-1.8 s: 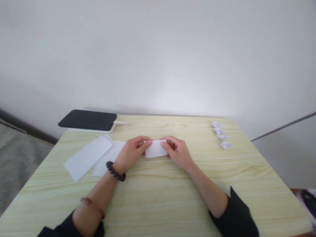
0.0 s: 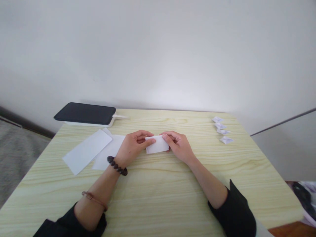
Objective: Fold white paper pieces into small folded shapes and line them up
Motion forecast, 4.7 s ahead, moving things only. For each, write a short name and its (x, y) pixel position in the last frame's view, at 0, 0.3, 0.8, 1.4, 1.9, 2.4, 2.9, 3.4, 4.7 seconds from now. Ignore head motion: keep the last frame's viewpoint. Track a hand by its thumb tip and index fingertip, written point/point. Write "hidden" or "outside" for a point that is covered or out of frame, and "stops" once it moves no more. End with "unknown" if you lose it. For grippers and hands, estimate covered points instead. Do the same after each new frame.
white paper piece with folds: (157, 144) (157, 144) (156, 144) (156, 144) (157, 145) (157, 150) stops
left hand: (157, 139)/(154, 137) (157, 139)/(154, 137) (157, 139)/(154, 137) (155, 137)/(153, 137) (156, 138)/(155, 140) (158, 142)/(158, 143) (157, 141)/(156, 143) (159, 142)/(155, 145) (149, 131)/(160, 140)
right hand: (163, 136)/(159, 138) (163, 137)/(159, 137) (163, 136)/(159, 137) (162, 138)/(158, 138) (163, 139)/(159, 139) (160, 143)/(160, 144) (161, 142)/(164, 144) (160, 143)/(164, 145) (162, 140)/(166, 142)

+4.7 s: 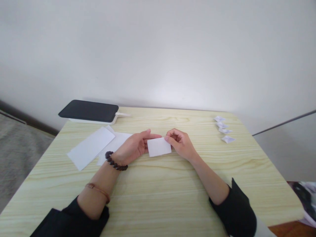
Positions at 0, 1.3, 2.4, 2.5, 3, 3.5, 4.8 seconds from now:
white paper piece with folds: (159, 147) (160, 144) (162, 144) (161, 145) (159, 145) (160, 147) (162, 141)
left hand: (152, 129)/(162, 137) (158, 138)/(156, 140) (161, 138)/(160, 137) (160, 139)/(160, 139) (160, 137)/(157, 139) (161, 140)/(159, 140) (158, 137)/(155, 140)

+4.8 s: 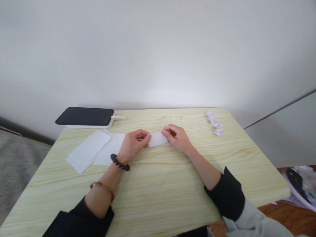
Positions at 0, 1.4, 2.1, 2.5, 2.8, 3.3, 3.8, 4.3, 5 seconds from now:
left hand: (153, 136)/(150, 139) (153, 135)/(152, 138) (153, 134)/(151, 132) (152, 138)/(153, 133) stops
right hand: (162, 132)/(163, 135) (162, 133)/(160, 136) (159, 134)/(160, 133) (161, 133)/(161, 133) (161, 134)/(156, 134) (160, 135)/(156, 135) (160, 137)/(155, 138) stops

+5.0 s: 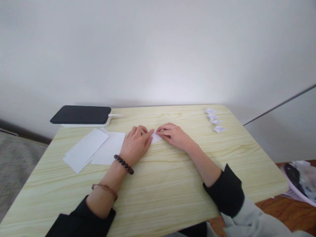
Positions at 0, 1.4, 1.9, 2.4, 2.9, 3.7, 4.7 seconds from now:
white paper piece with folds: (155, 137) (155, 137) (153, 140) (156, 143) stops
left hand: (151, 138)/(154, 131) (154, 135)/(153, 130) (154, 135)/(154, 135) (156, 136)/(157, 139) (154, 136)/(156, 140) (154, 134)/(156, 137) (153, 135)/(154, 141)
right hand: (160, 135)/(155, 136) (160, 134)/(158, 132) (159, 136)/(158, 137) (160, 138)/(159, 141) (163, 137)/(163, 140) stops

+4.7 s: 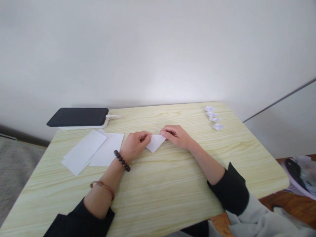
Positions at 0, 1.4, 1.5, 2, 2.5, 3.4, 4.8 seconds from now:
white paper piece with folds: (155, 142) (157, 140) (156, 137) (158, 133) (155, 128) (154, 131) (152, 131)
left hand: (152, 135)/(153, 141) (151, 136)/(154, 136) (150, 133)/(152, 134) (155, 137)/(154, 137) (151, 132)/(148, 125) (153, 134)/(148, 135) (160, 139)/(154, 134)
right hand: (161, 134)/(161, 139) (159, 136)/(163, 130) (159, 137)/(163, 128) (162, 130)/(162, 129) (160, 135)/(158, 136) (160, 138)/(158, 139) (157, 134)/(158, 135)

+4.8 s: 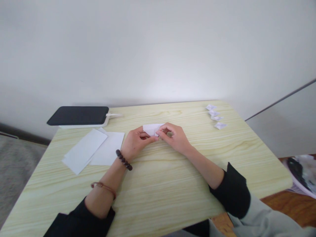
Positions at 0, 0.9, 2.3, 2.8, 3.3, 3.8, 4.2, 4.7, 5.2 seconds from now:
white paper piece with folds: (153, 130) (153, 129) (153, 128) (151, 131) (154, 127) (156, 123) stops
left hand: (161, 138)/(155, 132) (159, 135)/(155, 132) (155, 131)/(153, 136) (156, 137)/(154, 135) (154, 132)/(147, 127) (156, 134)/(153, 132) (155, 132)/(154, 133) (158, 132)/(151, 130) (160, 132)/(155, 129)
right hand: (158, 133)/(159, 134) (157, 132)/(159, 134) (156, 139)/(153, 138) (156, 135)/(157, 134) (157, 137)/(155, 137) (159, 131)/(156, 134) (159, 130)/(160, 131) (159, 128)/(163, 131) (160, 128)/(163, 130)

